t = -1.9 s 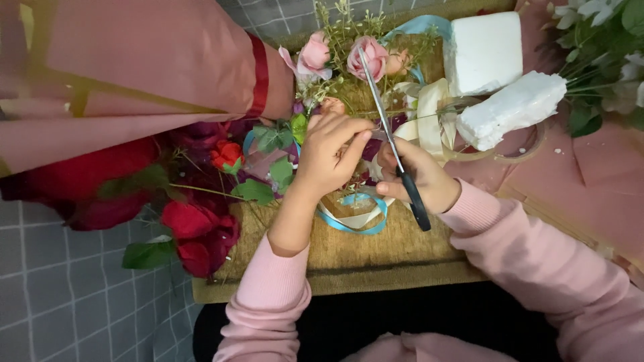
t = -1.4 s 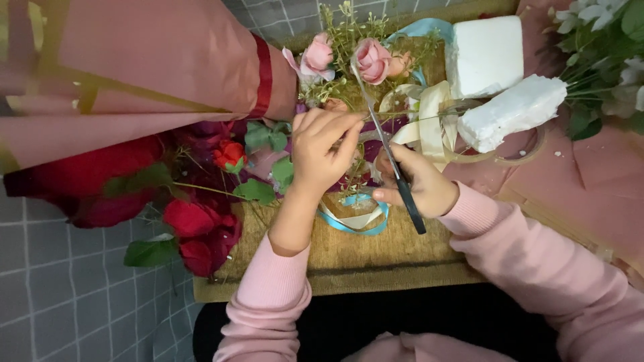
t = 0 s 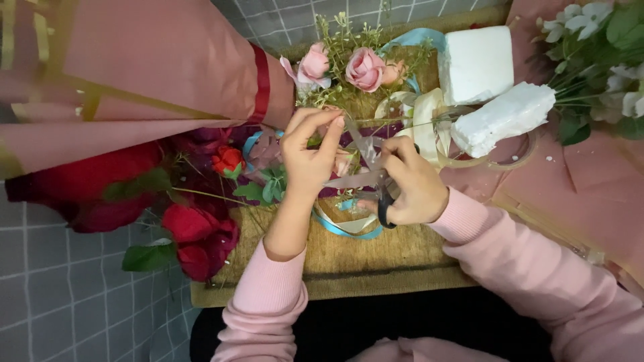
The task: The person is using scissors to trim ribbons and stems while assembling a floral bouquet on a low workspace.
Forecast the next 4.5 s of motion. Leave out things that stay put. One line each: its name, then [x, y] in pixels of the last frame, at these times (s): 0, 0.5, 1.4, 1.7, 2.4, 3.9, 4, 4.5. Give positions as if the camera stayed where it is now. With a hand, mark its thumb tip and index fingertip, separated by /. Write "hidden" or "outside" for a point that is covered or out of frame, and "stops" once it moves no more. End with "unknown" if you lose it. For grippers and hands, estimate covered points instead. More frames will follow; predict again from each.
black-handled scissors: [376, 178] [382, 147] [391, 137] [388, 148] [378, 154] [380, 158] [378, 161] [377, 148]
green leaf stem: [279, 181] [287, 174] [289, 173] [283, 169] [278, 182] [274, 141] [272, 144] [277, 155]
left hand: [341, 119]/[342, 114] [357, 133]/[362, 134] [370, 141]/[373, 137] [351, 128]/[359, 124] [356, 136]/[356, 137] [353, 135]/[359, 135] [352, 134]/[357, 134] [357, 128]/[359, 125]
right hand: [357, 201]/[379, 173] [359, 179]/[389, 157] [370, 167]/[389, 160] [360, 187]/[379, 160] [353, 184]/[375, 167] [372, 198]/[381, 185] [370, 200]/[386, 187] [379, 189]/[378, 172]

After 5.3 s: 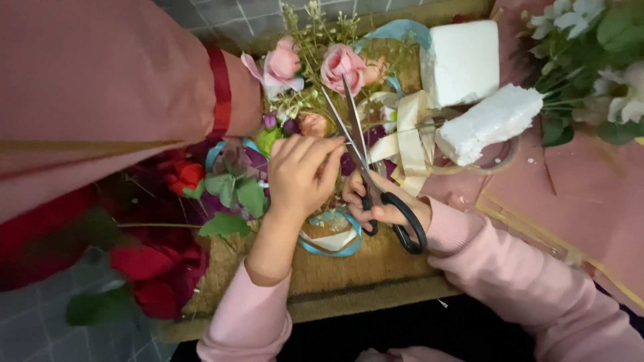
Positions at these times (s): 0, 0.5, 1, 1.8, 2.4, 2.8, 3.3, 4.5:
black-handled scissors: [366, 174] [401, 170] [404, 130] [362, 151] [366, 158] [389, 136] [383, 129] [364, 137]
green leaf stem: [254, 187] [259, 226] [254, 228] [248, 226] [251, 226] [278, 220] [279, 210] [281, 235]
pink rose sprig with greenery: [343, 70] [343, 70] [343, 70] [343, 70] [332, 97] [373, 86] [318, 141] [318, 141]
left hand: [342, 147]/[342, 142] [305, 158]/[317, 148] [320, 156]/[330, 145] [330, 158]/[339, 153] [332, 159]/[341, 154] [358, 174]/[371, 170] [355, 162]/[361, 151] [360, 173]/[364, 164]
right hand: [381, 214]/[363, 192] [393, 215]/[383, 181] [374, 177]/[408, 116] [361, 186]/[370, 138] [373, 208]/[369, 182] [373, 191]/[382, 157] [365, 199]/[361, 147] [377, 182]/[378, 175]

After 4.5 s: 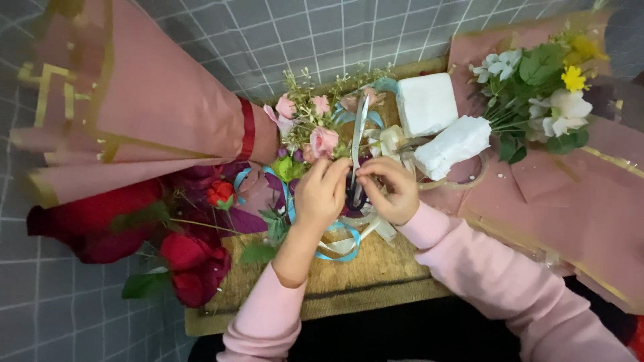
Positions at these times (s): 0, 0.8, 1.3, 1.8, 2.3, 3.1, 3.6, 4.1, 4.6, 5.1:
green leaf stem: [284, 219] [278, 218] [278, 218] [270, 203] [268, 208] [270, 208] [268, 207] [261, 205] [266, 204] [272, 202]
left hand: [347, 169]/[350, 162] [346, 165]/[348, 160] [345, 142]/[349, 138] [337, 153]/[343, 149] [335, 152]/[343, 149] [334, 150]/[340, 147] [338, 152]/[344, 146] [333, 150]/[340, 150] [341, 151]/[346, 151] [346, 154]/[354, 154]
right hand: [360, 176]/[360, 169] [359, 163]/[353, 157] [367, 139]/[363, 135] [354, 143]/[351, 143] [356, 142]/[352, 143] [358, 143]/[354, 142] [355, 146]/[353, 144] [346, 152]/[343, 150] [366, 136]/[356, 142] [371, 132]/[361, 137]

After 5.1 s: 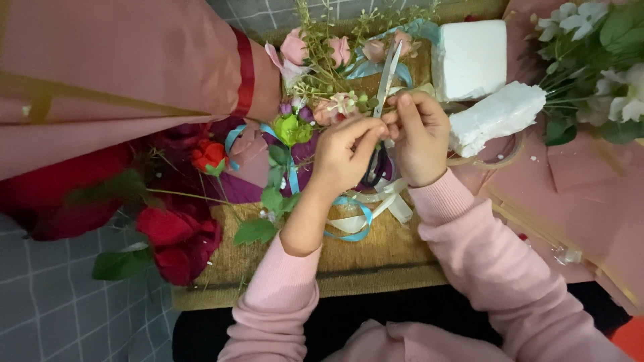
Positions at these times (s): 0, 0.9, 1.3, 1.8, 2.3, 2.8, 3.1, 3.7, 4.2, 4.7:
green leaf stem: [281, 175] [280, 180] [275, 184] [272, 188] [260, 127] [249, 161] [220, 140] [223, 94] [250, 83] [243, 87]
left hand: [378, 124]/[387, 125] [368, 126]/[379, 132] [357, 122]/[369, 124] [361, 125]/[369, 120] [363, 126]/[355, 111] [370, 135]/[394, 125] [276, 125]/[315, 141] [270, 116]/[296, 148] [283, 112]/[306, 149] [278, 117]/[302, 150]
right hand: [409, 95]/[395, 101] [411, 94]/[429, 79] [376, 115]/[367, 114] [369, 118]/[367, 120] [390, 114]/[382, 126] [390, 132]/[384, 134] [356, 146]/[351, 159] [346, 158]/[345, 171] [347, 163]/[344, 179] [344, 167]/[343, 177]

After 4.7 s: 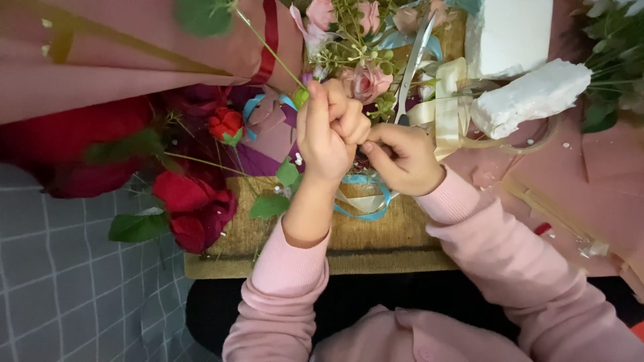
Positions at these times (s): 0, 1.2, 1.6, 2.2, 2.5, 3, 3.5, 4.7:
green leaf stem: [268, 47] [252, 67] [242, 80] [248, 66] [248, 70] [255, 69] [263, 66] [299, 9]
left hand: [305, 83]/[327, 121] [295, 93]/[325, 127] [299, 89]/[327, 123] [309, 80]/[331, 115] [306, 79]/[329, 115] [304, 81]/[325, 118] [311, 83]/[330, 119] [325, 68]/[341, 107]
right hand: [368, 143]/[366, 154] [383, 143]/[385, 154] [386, 141]/[378, 159] [372, 133]/[372, 155] [369, 134]/[367, 159] [368, 135]/[363, 145] [364, 133]/[366, 150] [370, 125]/[371, 147]

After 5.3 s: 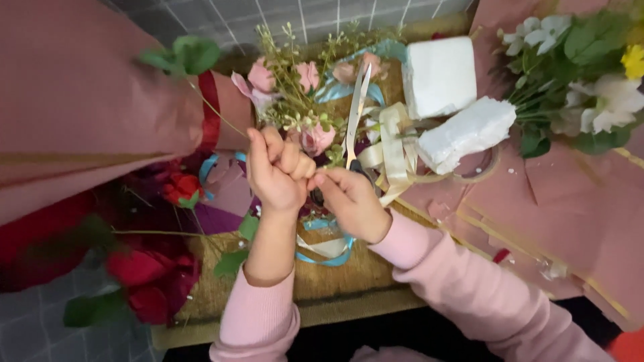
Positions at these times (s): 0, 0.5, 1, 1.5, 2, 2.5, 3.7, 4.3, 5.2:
green leaf stem: [213, 109] [208, 112] [218, 111] [215, 117] [212, 119] [211, 111] [234, 92] [222, 108] [312, 100]
left hand: [241, 134]/[268, 161] [232, 135]/[259, 160] [236, 131]/[260, 160] [234, 137]/[258, 164] [235, 136]/[262, 163] [247, 135]/[272, 161] [271, 145]/[289, 172] [296, 134]/[314, 142] [322, 151]/[328, 175]
right hand: [323, 180]/[308, 189] [317, 184]/[300, 182] [314, 185]/[300, 186] [321, 186]/[309, 182] [322, 176]/[313, 172] [325, 175]/[318, 179] [326, 173]/[315, 182] [355, 156]/[343, 163] [330, 167]/[324, 179]

